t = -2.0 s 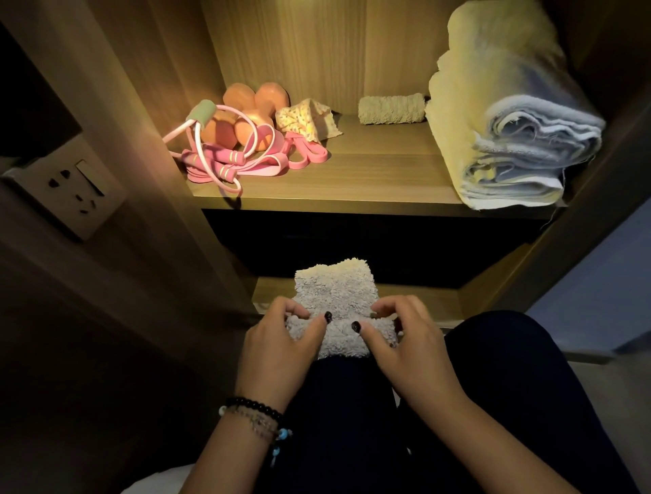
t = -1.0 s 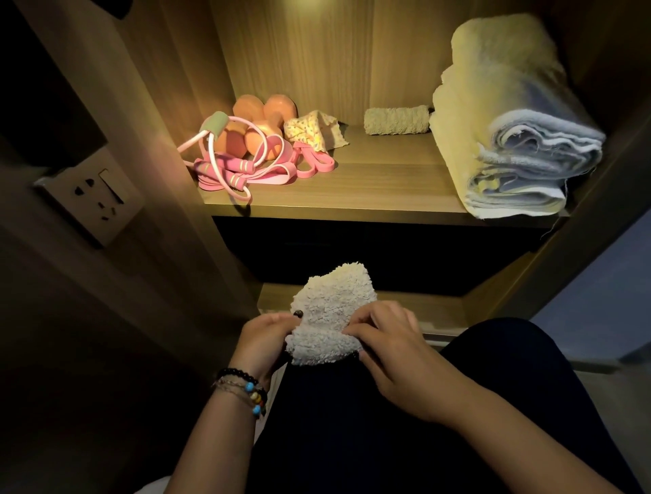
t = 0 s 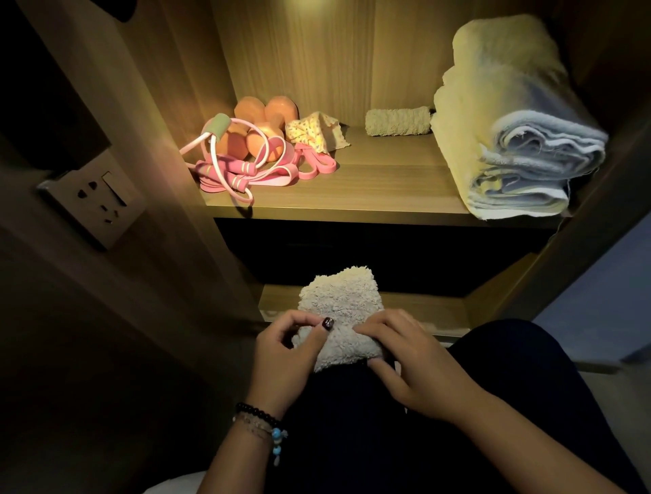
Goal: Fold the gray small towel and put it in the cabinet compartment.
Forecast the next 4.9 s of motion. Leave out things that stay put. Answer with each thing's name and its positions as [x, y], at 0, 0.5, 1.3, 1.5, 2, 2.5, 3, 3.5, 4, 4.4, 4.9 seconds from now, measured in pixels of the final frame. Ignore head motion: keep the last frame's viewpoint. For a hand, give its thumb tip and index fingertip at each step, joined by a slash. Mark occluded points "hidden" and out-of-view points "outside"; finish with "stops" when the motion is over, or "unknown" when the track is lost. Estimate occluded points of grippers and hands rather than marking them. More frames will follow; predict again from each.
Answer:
fluffy gray small towel: [342, 317] [342, 318] [340, 321] [340, 329] [326, 324] [344, 311] [390, 250] [399, 186] [399, 176] [394, 146] [397, 136]
left hand: [326, 327]/[323, 324] [323, 330]/[311, 335] [329, 344]/[323, 318] [331, 330]/[326, 328] [307, 314]/[305, 322] [304, 321]/[299, 308] [369, 262]/[348, 248] [381, 201]/[370, 193] [374, 190]/[369, 184] [374, 199]/[368, 186] [387, 167]/[380, 137]
right hand: [366, 359]/[353, 331] [351, 318]/[370, 316] [355, 314]/[351, 321] [363, 312]/[378, 337] [347, 316]/[336, 297] [353, 304]/[373, 294] [412, 249]/[410, 225] [420, 192]/[415, 174] [410, 205]/[400, 173] [407, 160]/[397, 136] [404, 151]/[403, 134]

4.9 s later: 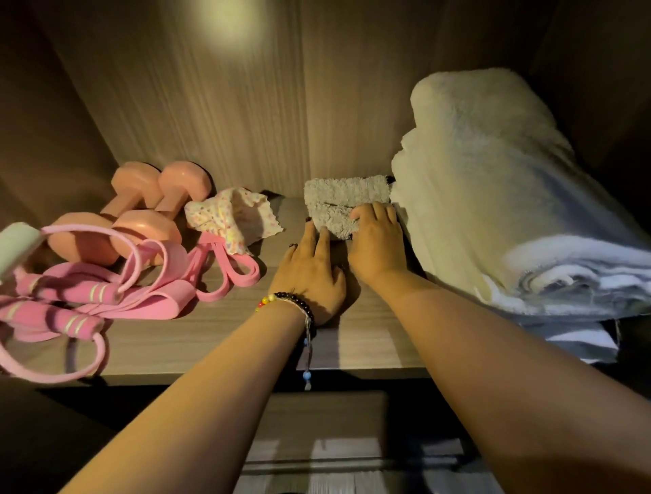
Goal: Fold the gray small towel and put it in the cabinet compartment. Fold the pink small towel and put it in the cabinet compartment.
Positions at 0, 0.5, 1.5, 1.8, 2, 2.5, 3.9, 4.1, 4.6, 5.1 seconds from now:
left hand: [337, 268]/[323, 223] [341, 257]/[321, 216] [336, 212]/[313, 187] [327, 238]/[297, 204] [325, 276]/[294, 232] [331, 376]/[285, 299] outside outside unknown
right hand: [359, 239]/[356, 216] [355, 247]/[350, 210] [360, 241]/[358, 206] [360, 252]/[368, 204] [366, 278]/[370, 241] [417, 409]/[425, 327] outside outside unknown

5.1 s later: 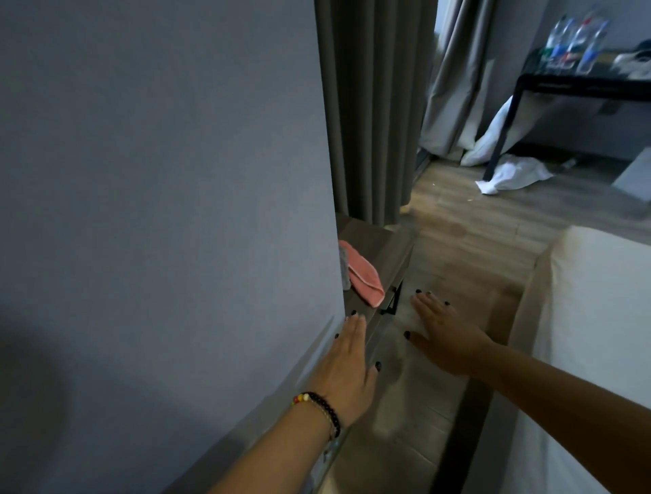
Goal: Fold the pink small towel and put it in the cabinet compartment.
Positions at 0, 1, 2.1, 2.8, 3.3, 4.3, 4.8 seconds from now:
pink small towel: [362, 274] [362, 274] [355, 271] [378, 212] [376, 231] [384, 281] [392, 217]
textured gray small towel: [344, 269] [344, 269] [344, 269] [344, 269] [344, 269] [343, 280] [357, 221]
left hand: [377, 359]/[361, 309] [375, 250]/[349, 232] [377, 290]/[371, 302] [383, 199]/[373, 207] [351, 225]/[346, 234] [371, 300]/[372, 310] [371, 221]/[378, 218]
right hand: [405, 328]/[412, 290] [402, 240]/[394, 220] [397, 247]/[385, 247] [384, 229]/[363, 208] [371, 208]/[367, 204] [363, 271]/[345, 269] [342, 199]/[333, 206]

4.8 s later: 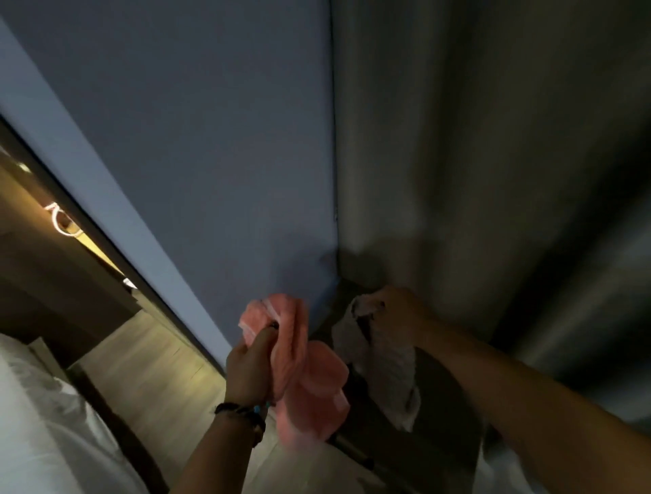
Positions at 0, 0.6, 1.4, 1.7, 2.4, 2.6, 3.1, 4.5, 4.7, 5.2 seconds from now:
pink small towel: [295, 367] [209, 369] outside outside outside outside outside [13, 278] [17, 271] [12, 237]
textured gray small towel: [371, 351] [297, 350] [34, 334] [37, 327] [28, 254] outside outside [46, 309] [56, 299] [88, 218]
left hand: [273, 328]/[280, 339] [176, 305]/[181, 309] outside outside outside outside outside [16, 254]/[8, 257] [7, 239]/[11, 238] [10, 213]/[10, 208]
right hand: [373, 310]/[367, 304] [260, 283]/[236, 286] outside outside outside outside outside [34, 244]/[40, 252] [45, 247]/[56, 246] [81, 188]/[77, 181]

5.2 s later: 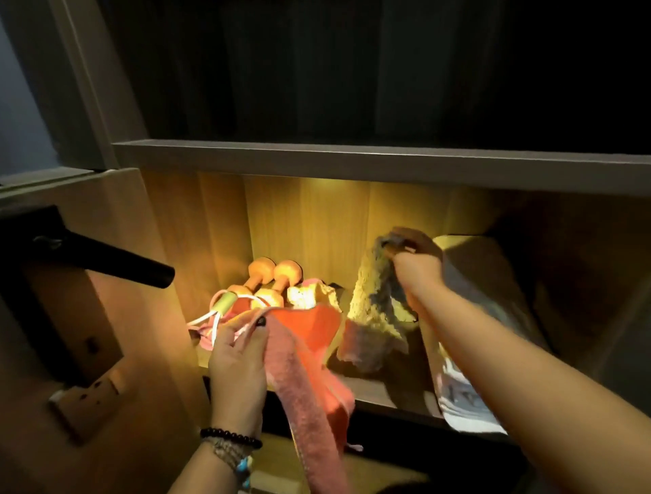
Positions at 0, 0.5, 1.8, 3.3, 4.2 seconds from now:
pink small towel: [308, 377] [307, 393] [392, 416] [386, 457] outside
textured gray small towel: [374, 308] [350, 340] stops
left hand: [261, 322]/[260, 308] [312, 350]/[306, 316] [330, 321]/[332, 318] [341, 353]/[337, 352] [352, 421]/[361, 397]
right hand: [388, 247]/[388, 233] [353, 336]/[347, 317] [409, 343]/[408, 342] [416, 371]/[412, 356] [379, 406]/[384, 408]

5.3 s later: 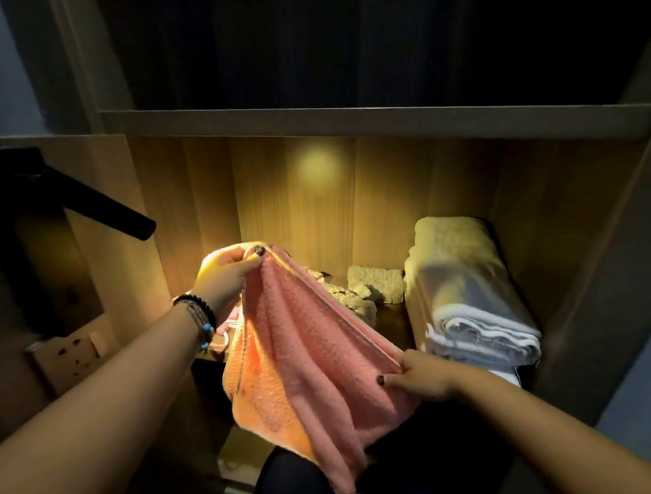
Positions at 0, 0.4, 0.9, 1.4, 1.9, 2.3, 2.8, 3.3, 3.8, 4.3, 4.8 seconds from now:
pink small towel: [310, 362] [315, 353] [316, 349] [307, 360] [318, 367] [329, 367] [335, 363] [322, 354] [361, 379] [363, 357] [350, 356]
left hand: [262, 258]/[267, 257] [224, 272]/[222, 271] unknown
right hand: [375, 377]/[390, 385] [394, 297]/[401, 292] [398, 292]/[415, 297] [402, 316]/[420, 321] [419, 304]/[430, 315] [425, 291]/[430, 298] [415, 274]/[394, 284] [376, 306]/[369, 308] [369, 286]/[365, 293] [413, 324]/[426, 322] [362, 272]/[358, 280]

